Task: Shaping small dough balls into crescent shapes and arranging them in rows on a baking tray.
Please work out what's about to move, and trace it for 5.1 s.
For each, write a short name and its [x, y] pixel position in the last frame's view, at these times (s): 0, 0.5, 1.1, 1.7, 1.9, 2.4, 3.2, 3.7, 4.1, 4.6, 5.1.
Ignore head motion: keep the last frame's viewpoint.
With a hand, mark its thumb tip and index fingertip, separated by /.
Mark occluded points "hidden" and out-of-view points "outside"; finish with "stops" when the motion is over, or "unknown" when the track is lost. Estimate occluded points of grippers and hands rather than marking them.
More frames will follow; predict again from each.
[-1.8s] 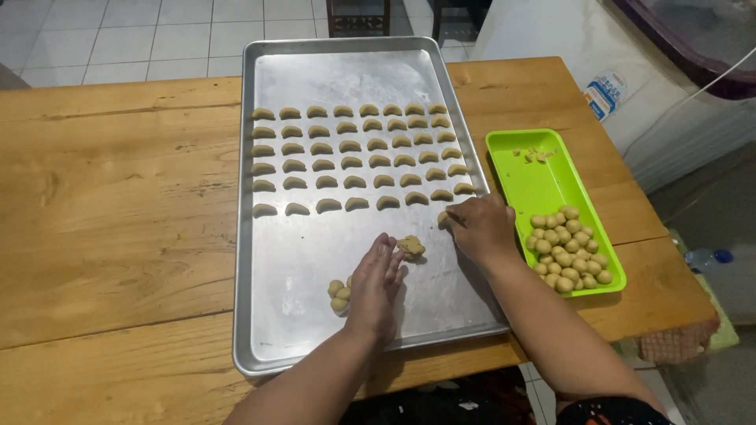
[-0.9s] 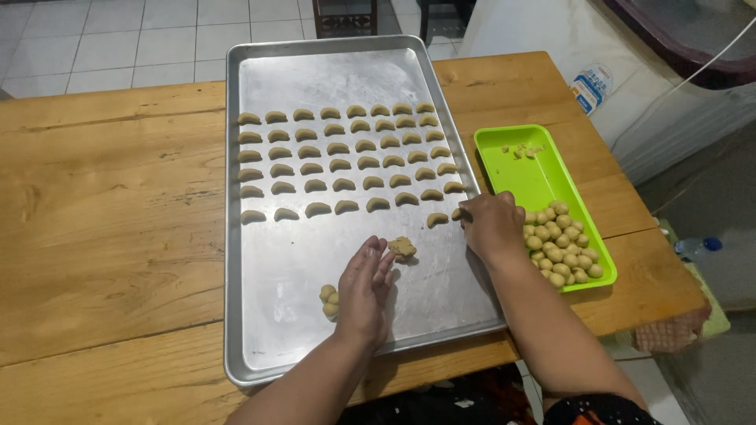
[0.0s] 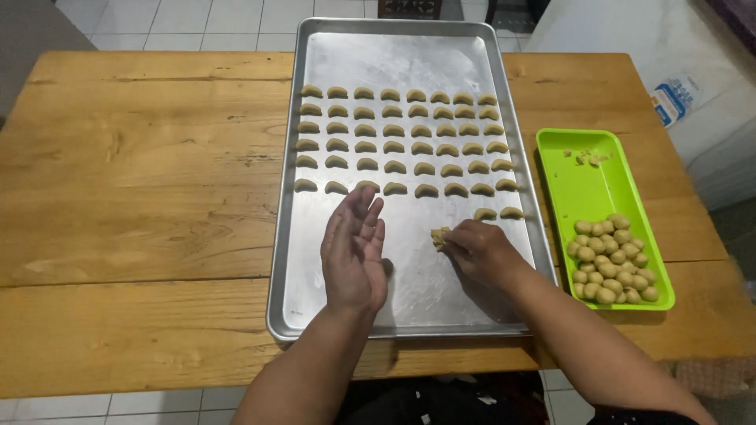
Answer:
small hand-shaped dough piece: hidden [458, 234] hidden hidden hidden [423, 272] hidden hidden hidden hidden [461, 295]
left hand: [345, 213]/[359, 188] [396, 218]/[403, 205] [420, 230]/[444, 233] [443, 235]/[454, 235] [434, 235]/[437, 220] [372, 216]/[444, 219] [419, 238]/[493, 202] [415, 335]/[480, 220] [425, 257]/[486, 226] [418, 252]/[483, 219] [408, 241]/[476, 207]
right hand: [447, 245]/[444, 238] [461, 235]/[454, 228] [424, 288]/[414, 280] [429, 286]/[418, 282] [440, 276]/[432, 270] [472, 238]/[472, 223] [457, 285]/[498, 188] [446, 321]/[480, 213] [433, 278]/[493, 214] [417, 366]/[456, 252] [438, 320]/[484, 230]

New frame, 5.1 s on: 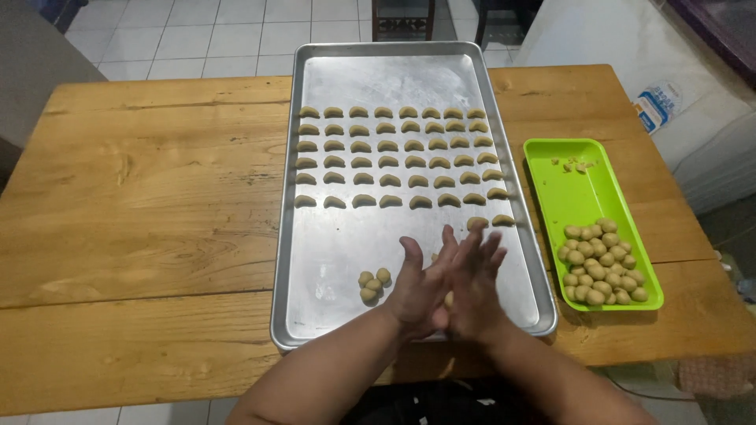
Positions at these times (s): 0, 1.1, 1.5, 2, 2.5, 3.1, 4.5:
left hand: [396, 251]/[459, 216] [394, 230]/[456, 237] [403, 236]/[459, 237] [403, 241]/[453, 235] [404, 243]/[463, 229] [405, 238]/[470, 218] [395, 238]/[458, 219]
right hand: [429, 325]/[469, 237] [411, 351]/[413, 257] [409, 375]/[430, 272] [427, 336]/[461, 236] [460, 287]/[491, 207] [409, 353]/[445, 246] [424, 343]/[448, 251]

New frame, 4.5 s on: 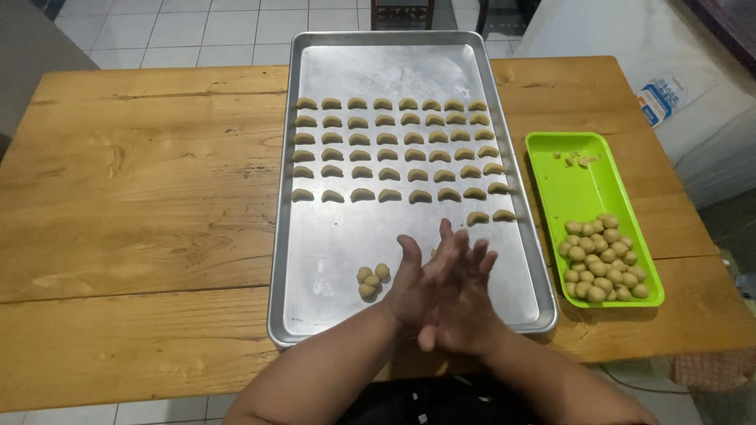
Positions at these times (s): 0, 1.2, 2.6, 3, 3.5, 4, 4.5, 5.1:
small hand-shaped dough piece: hidden hidden [445, 288] [447, 259] [448, 217] stops
left hand: [396, 237]/[460, 218] [398, 243]/[468, 209] [429, 247]/[435, 210] [439, 242]/[425, 215] [390, 216]/[373, 199] [390, 212]/[373, 198] [402, 217]/[407, 202] [417, 221]/[421, 212]
right hand: [425, 345]/[451, 252] [425, 337]/[463, 234] [446, 300]/[442, 283] [439, 278]/[439, 275] [453, 218]/[452, 211] [468, 209]/[472, 192] [444, 267]/[436, 253] [463, 279]/[462, 272]

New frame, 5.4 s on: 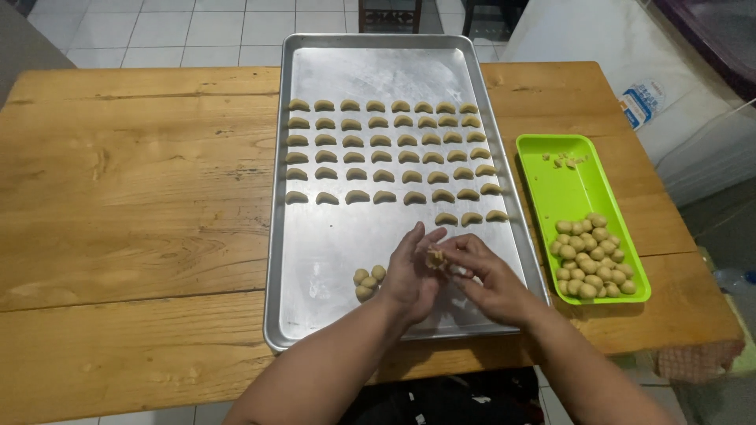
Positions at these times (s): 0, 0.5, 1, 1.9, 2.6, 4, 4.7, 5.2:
small hand-shaped dough piece: [436, 259] [435, 279] hidden hidden hidden [442, 292] hidden hidden
left hand: [417, 222]/[442, 230] [404, 223]/[470, 232] [402, 231]/[464, 225] [377, 214]/[470, 236] [399, 234]/[456, 233] [389, 242]/[457, 217] [381, 230]/[468, 225] [399, 243]/[472, 210]
right hand: [452, 281]/[432, 250] [448, 265]/[439, 239] [421, 283]/[438, 209] [400, 345]/[429, 247] [406, 364]/[436, 254] [415, 313]/[445, 225] [433, 301]/[452, 203] [403, 356]/[427, 247]

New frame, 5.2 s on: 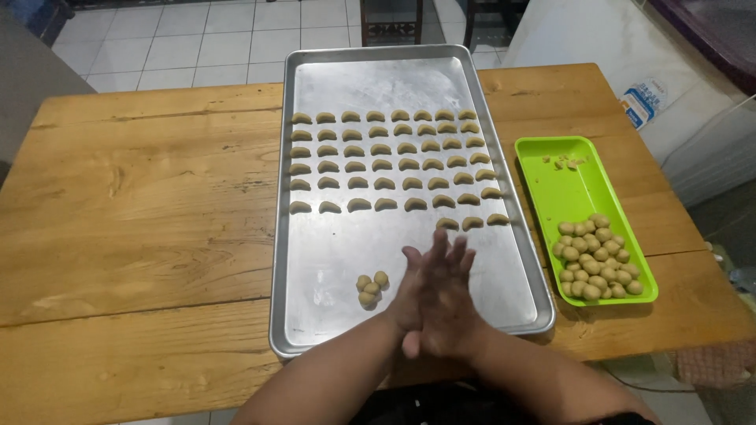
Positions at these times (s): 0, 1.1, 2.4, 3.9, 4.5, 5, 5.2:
left hand: [393, 249]/[465, 216] [381, 237]/[462, 232] [390, 256]/[430, 236] [388, 242]/[464, 210] [395, 244]/[462, 221] [390, 243]/[448, 226] [392, 251]/[441, 231]
right hand: [402, 360]/[421, 253] [427, 302]/[440, 212] [405, 339]/[423, 247] [432, 296]/[460, 215] [404, 351]/[440, 244] [407, 365]/[437, 252] [453, 290]/[483, 208]

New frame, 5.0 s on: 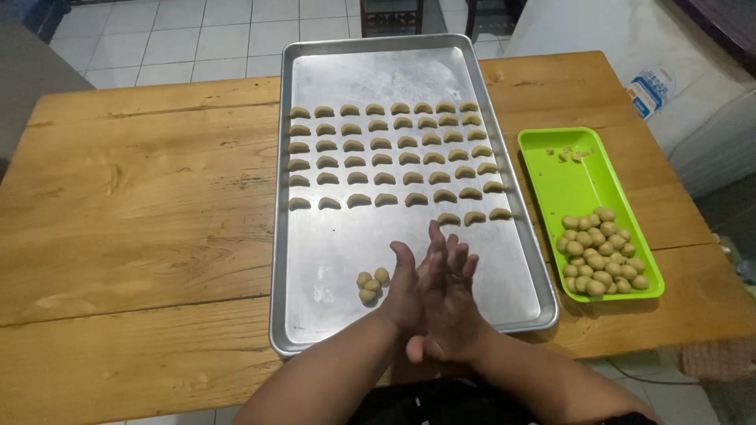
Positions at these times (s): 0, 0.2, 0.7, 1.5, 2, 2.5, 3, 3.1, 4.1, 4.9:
rough lump of dough: hidden [436, 262] [436, 262] [436, 262] [436, 262] [436, 262] [436, 262] [436, 262] [436, 262] [418, 252]
small hand-shaped dough piece: hidden hidden hidden hidden [429, 282] [431, 288] [448, 239] [444, 219] [417, 220] [415, 218]
left hand: [388, 240]/[448, 222] [391, 248]/[441, 227] [395, 271]/[471, 209] [396, 254]/[461, 223] [376, 234]/[449, 221] [414, 253]/[423, 205] [397, 236]/[404, 199] [386, 227]/[394, 194] [357, 189]/[366, 183] [381, 200]/[393, 200]
right hand: [406, 364]/[436, 249] [453, 288]/[484, 204] [419, 351]/[449, 236] [431, 313]/[466, 222] [459, 273]/[478, 199] [432, 301]/[429, 281] [444, 244]/[445, 231] [449, 222]/[452, 209] [422, 218]/[423, 206] [419, 247]/[410, 242]

